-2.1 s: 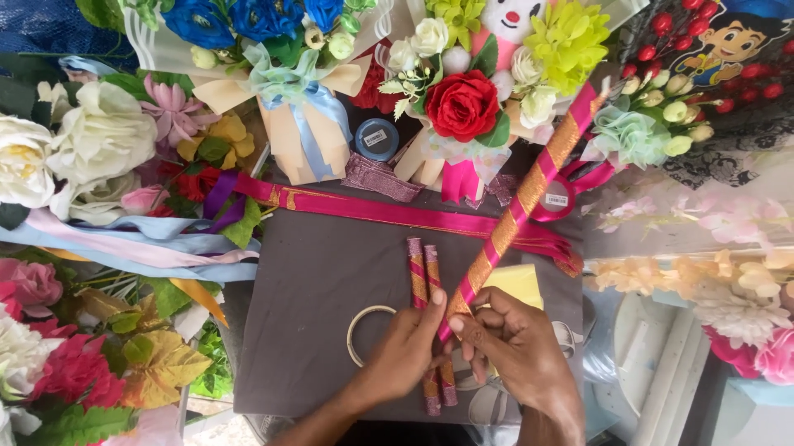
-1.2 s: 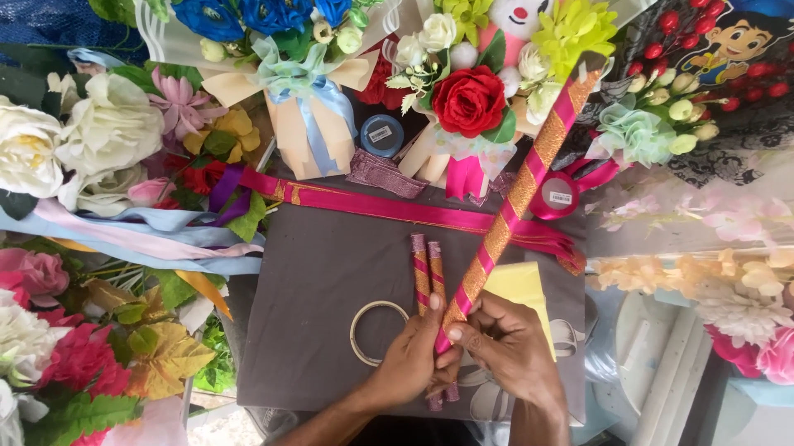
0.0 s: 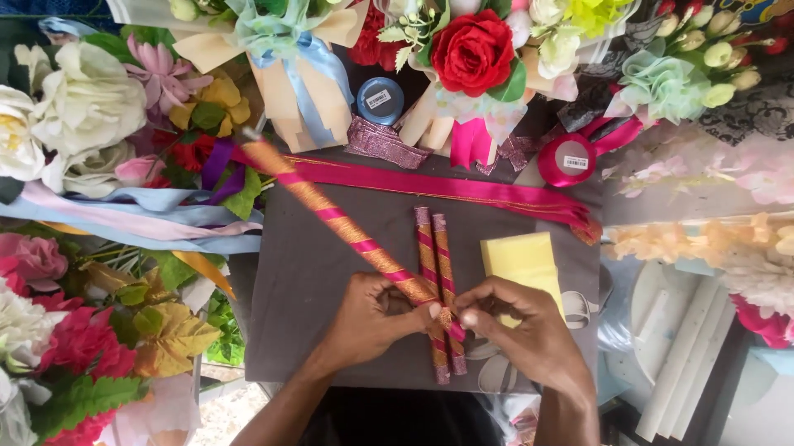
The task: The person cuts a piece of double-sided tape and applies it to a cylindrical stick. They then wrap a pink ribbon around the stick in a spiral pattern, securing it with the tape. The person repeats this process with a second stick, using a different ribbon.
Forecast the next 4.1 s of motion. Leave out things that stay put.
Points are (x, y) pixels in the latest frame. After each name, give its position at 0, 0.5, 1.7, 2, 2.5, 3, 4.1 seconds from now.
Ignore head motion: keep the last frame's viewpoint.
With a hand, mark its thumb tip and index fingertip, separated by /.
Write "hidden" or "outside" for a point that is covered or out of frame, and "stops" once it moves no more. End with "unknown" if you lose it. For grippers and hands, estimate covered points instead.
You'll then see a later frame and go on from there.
long stick wrapped in pink and gold ribbon: (354, 235) (345, 244) (442, 272) (454, 272) (455, 272) (404, 269) (376, 274)
left hand: (442, 309)/(442, 308) (445, 306)/(442, 307) (527, 348)/(520, 347) (526, 354)/(522, 354) (524, 351)/(524, 341) (502, 337)/(492, 328) (481, 339)/(480, 330)
right hand: (460, 316)/(458, 312) (450, 325)/(450, 314) (574, 349)/(562, 347) (571, 343)/(563, 343) (571, 335)/(566, 337) (526, 353)/(523, 354) (492, 343)/(492, 338)

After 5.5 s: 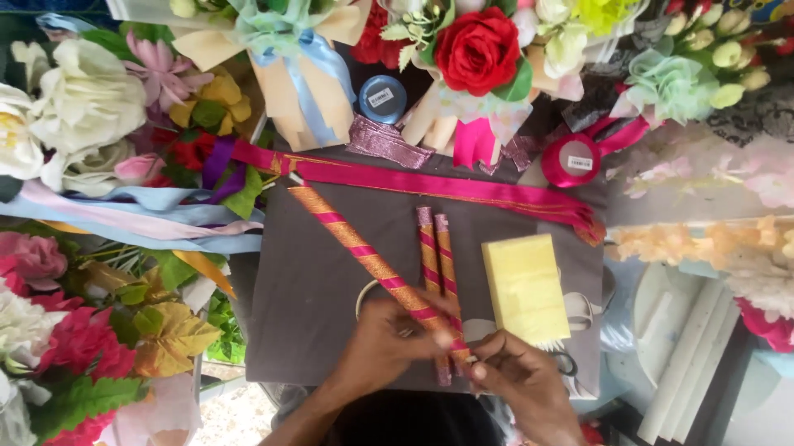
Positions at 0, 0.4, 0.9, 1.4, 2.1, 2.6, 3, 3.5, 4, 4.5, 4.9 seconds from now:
long stick wrapped in pink and gold ribbon: (378, 271) (352, 296) (437, 348) (404, 335) (349, 312) (341, 299) (357, 298) (373, 308) (386, 313) (404, 310) (389, 314)
pink glitter ribbon piece: hidden hidden hidden hidden hidden (380, 173) (394, 265) (434, 273) (484, 284) (498, 285) (497, 295)
left hand: (454, 337)/(454, 316) (304, 247)/(340, 253) (469, 309)/(478, 347) (422, 290)/(438, 320) (363, 271)/(380, 300) (361, 254)/(389, 272) (390, 252)/(406, 262) (423, 283)/(392, 304) (437, 278)/(433, 307) (470, 295)/(448, 318) (477, 306)/(429, 326)
right hand: (468, 369)/(471, 362) (426, 397)/(425, 385) (577, 362)/(576, 355) (488, 283)/(493, 276) (413, 167)/(421, 165) (400, 204)/(404, 210) (407, 295)/(417, 297) (415, 273)/(412, 272) (487, 273)/(490, 262) (500, 276)/(514, 274) (500, 290)/(498, 266)

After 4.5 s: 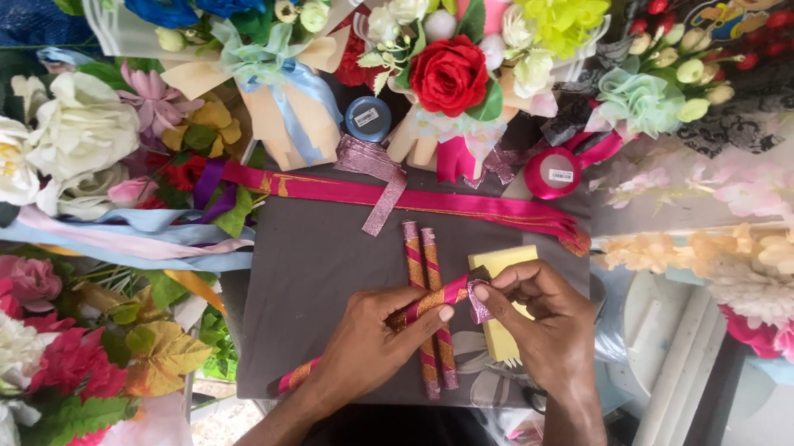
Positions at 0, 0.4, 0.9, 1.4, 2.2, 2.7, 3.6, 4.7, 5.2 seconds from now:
long stick wrapped in pink and gold ribbon: (387, 327) (374, 331) (375, 317) (364, 317) (408, 322) (405, 320) (351, 320) (362, 329) (407, 334)
pink glitter ribbon piece: (479, 301) (481, 309) (482, 326) (483, 320) (528, 374) (523, 368) (486, 356) (492, 351) (485, 316)
left hand: (450, 312)/(429, 334) (457, 322)/(412, 342) (471, 312)/(439, 333) (471, 317)/(421, 338) (524, 373)/(474, 365) (517, 364)/(474, 356) (469, 348)/(444, 328) (483, 348)/(443, 346) (471, 302)/(423, 342)
right hand: (480, 292)/(494, 289) (483, 305)/(481, 281) (481, 322)/(483, 298) (521, 336)/(525, 305) (554, 360)/(550, 362) (552, 355)/(548, 357) (492, 351)/(504, 361) (498, 353)/(492, 342) (488, 348)/(487, 326)

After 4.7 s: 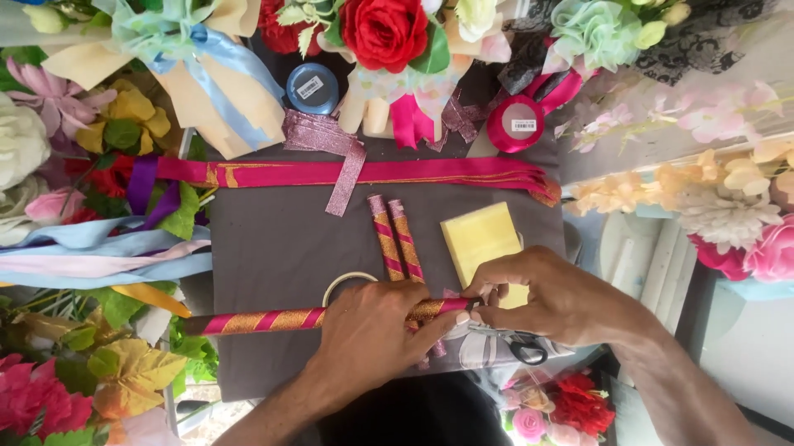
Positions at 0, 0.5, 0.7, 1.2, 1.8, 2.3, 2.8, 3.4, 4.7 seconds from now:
long stick wrapped in pink and gold ribbon: (333, 317) (375, 317) (377, 315) (359, 355) (369, 345) (365, 341) (357, 342) (375, 335) (357, 336)
pink glitter ribbon piece: (469, 318) (454, 285) (448, 277) (432, 277) (426, 271) (419, 265) (414, 262) (423, 261) (406, 256)
left hand: (458, 316)/(420, 320) (436, 274)/(394, 322) (421, 263)/(395, 315) (412, 263)/(394, 328) (406, 262)/(392, 330) (409, 268)/(394, 324) (398, 253)/(378, 312) (402, 248)/(418, 308) (392, 249)/(375, 306)
right hand: (473, 320)/(467, 309) (462, 317)/(459, 294) (461, 294)/(465, 297) (445, 285)/(453, 298) (435, 277)/(426, 241) (423, 274)/(421, 259) (422, 271)/(433, 284) (427, 268)/(423, 257) (414, 267)/(416, 256)

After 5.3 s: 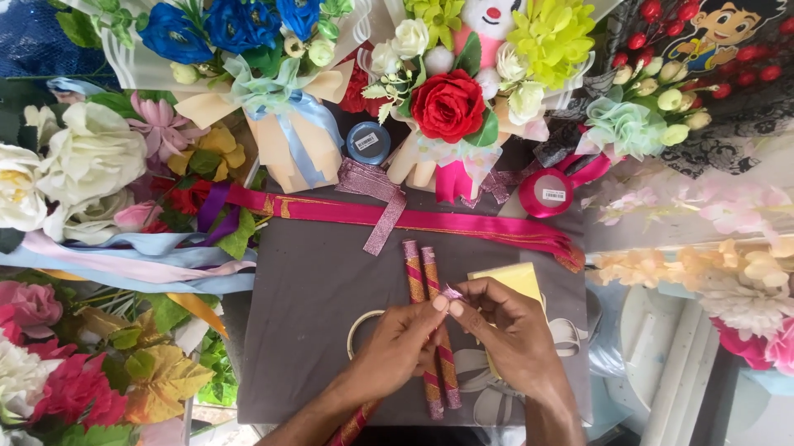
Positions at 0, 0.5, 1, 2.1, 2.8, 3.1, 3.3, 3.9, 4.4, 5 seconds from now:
long stick wrapped in pink and gold ribbon: (395, 372) (393, 371) (396, 370) (456, 391) (450, 391) (446, 384) (430, 378) (428, 373) (420, 378) (413, 382)
pink glitter ribbon piece: (452, 295) (449, 297) (451, 304) (530, 325) (524, 324) (513, 315) (491, 307) (485, 308) (487, 311) (480, 312)
left hand: (444, 299)/(428, 345) (441, 291)/(426, 339) (442, 297)/(425, 348) (533, 325)/(501, 366) (528, 322)/(502, 363) (517, 318)/(499, 362) (491, 316)/(479, 355) (484, 317)/(470, 357) (480, 313)/(469, 358) (476, 315)/(468, 360)
right hand: (448, 306)/(446, 300) (455, 310)/(458, 318) (453, 314)/(463, 326) (562, 377)/(558, 373) (554, 369)/(552, 375) (523, 342)/(525, 345) (503, 329)/(505, 336) (489, 318)/(495, 333) (486, 327)/(478, 320) (480, 313)/(471, 322)

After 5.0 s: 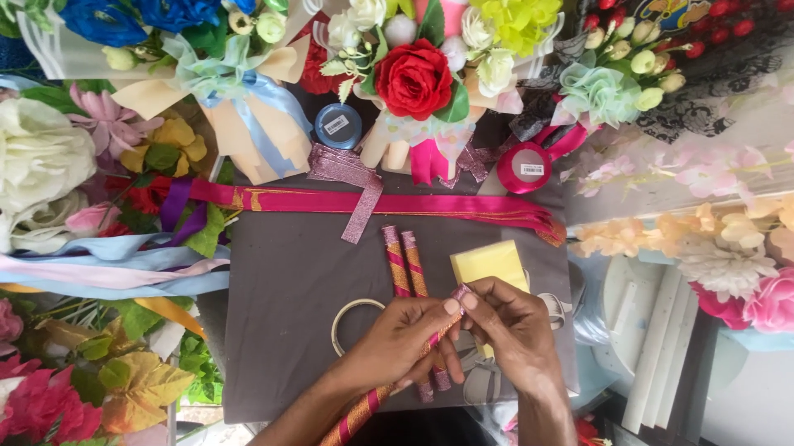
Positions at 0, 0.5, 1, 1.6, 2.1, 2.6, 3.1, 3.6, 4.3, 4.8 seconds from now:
long stick wrapped in pink and gold ribbon: (397, 372) (302, 314) (309, 399) (319, 348) (313, 339) (323, 349) (350, 360) (376, 344) (350, 350) (386, 345)
pink glitter ribbon piece: (462, 296) (221, 205) outside hidden hidden hidden outside (250, 441) (235, 408) (273, 352)
pink glitter ribbon piece: (362, 212) (362, 212) (362, 212) (359, 216) (361, 216) (394, 236) (452, 293) (463, 297) (463, 319) (499, 341)
left hand: (457, 300)/(451, 345) (219, 229)/(271, 233) (256, 279)/(307, 290) (324, 294)/(355, 311) (312, 290)/(338, 311) (331, 280)/(367, 316) (404, 287)/(412, 310) (428, 296)/(414, 330) (448, 307)/(420, 336) (485, 339)/(498, 335)
right hand: (462, 297)/(454, 306) (363, 405)/(351, 377) (423, 314)/(420, 335) (360, 192)/(383, 205) (357, 207)/(368, 217) (394, 240)/(392, 228) (444, 288)/(446, 272) (457, 289)/(464, 268) (458, 309)/(461, 289) (550, 341)/(548, 337)

